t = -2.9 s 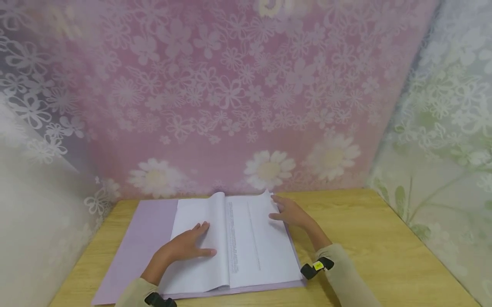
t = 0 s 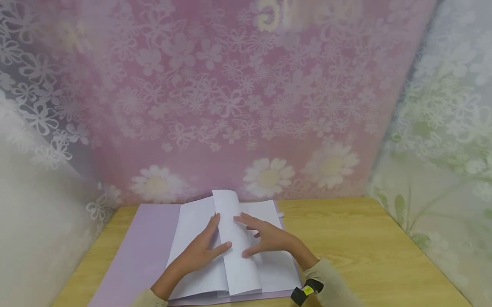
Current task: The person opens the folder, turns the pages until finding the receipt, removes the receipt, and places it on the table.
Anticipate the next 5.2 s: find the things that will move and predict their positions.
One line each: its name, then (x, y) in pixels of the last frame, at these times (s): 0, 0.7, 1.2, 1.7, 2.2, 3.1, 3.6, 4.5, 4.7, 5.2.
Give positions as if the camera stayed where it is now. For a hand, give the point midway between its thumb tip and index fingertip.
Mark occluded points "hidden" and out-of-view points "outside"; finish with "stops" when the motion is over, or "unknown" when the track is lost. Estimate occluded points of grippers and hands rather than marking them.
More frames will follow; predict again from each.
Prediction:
white printed page: (237, 243) (222, 239) (210, 240) (205, 238) (200, 240) (195, 247) stops
left hand: (230, 226) (219, 223) (215, 226) (208, 227) (207, 228) (210, 238) (210, 240) unknown
right hand: (243, 234) (240, 233) (236, 238) (233, 242) (232, 246) (242, 230) (263, 211) (279, 213) stops

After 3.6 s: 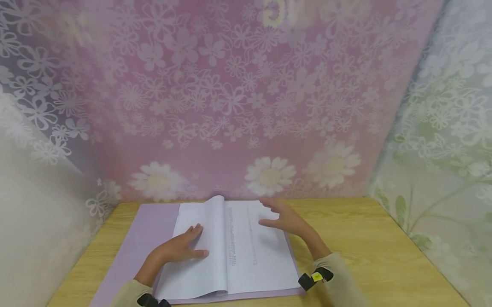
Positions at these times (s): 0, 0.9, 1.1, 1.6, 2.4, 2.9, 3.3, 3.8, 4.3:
white printed page: (259, 245) (259, 245) (259, 245) (259, 245) (258, 245) (259, 245) (259, 243) (256, 242) (248, 242)
right hand: (264, 210) (279, 211) (279, 212) (280, 213) (279, 210) (277, 206) (279, 200) (272, 212) (258, 223)

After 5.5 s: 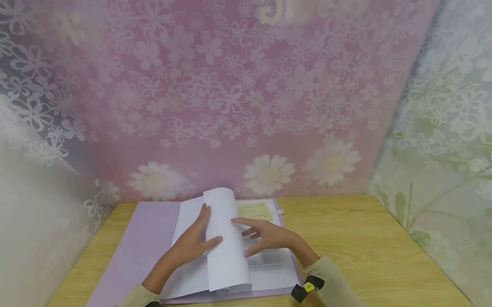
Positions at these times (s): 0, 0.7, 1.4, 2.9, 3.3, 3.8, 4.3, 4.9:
white printed page: (226, 240) (211, 242) (203, 243) (196, 248) stops
left hand: (221, 220) (211, 224) (206, 231) (205, 237) stops
right hand: (243, 235) (238, 237) (235, 243) (230, 244) (238, 230) (269, 200) (274, 203) (272, 207)

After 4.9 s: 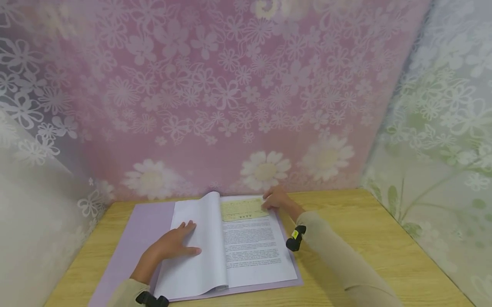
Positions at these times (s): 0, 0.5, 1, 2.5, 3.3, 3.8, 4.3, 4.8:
yellow paper receipt: (244, 210) (243, 209) (244, 207) (279, 180) (319, 194) (320, 205) stops
right hand: (269, 203) (267, 202) (265, 198) (308, 174) (344, 192) (347, 202) (346, 205) (345, 207)

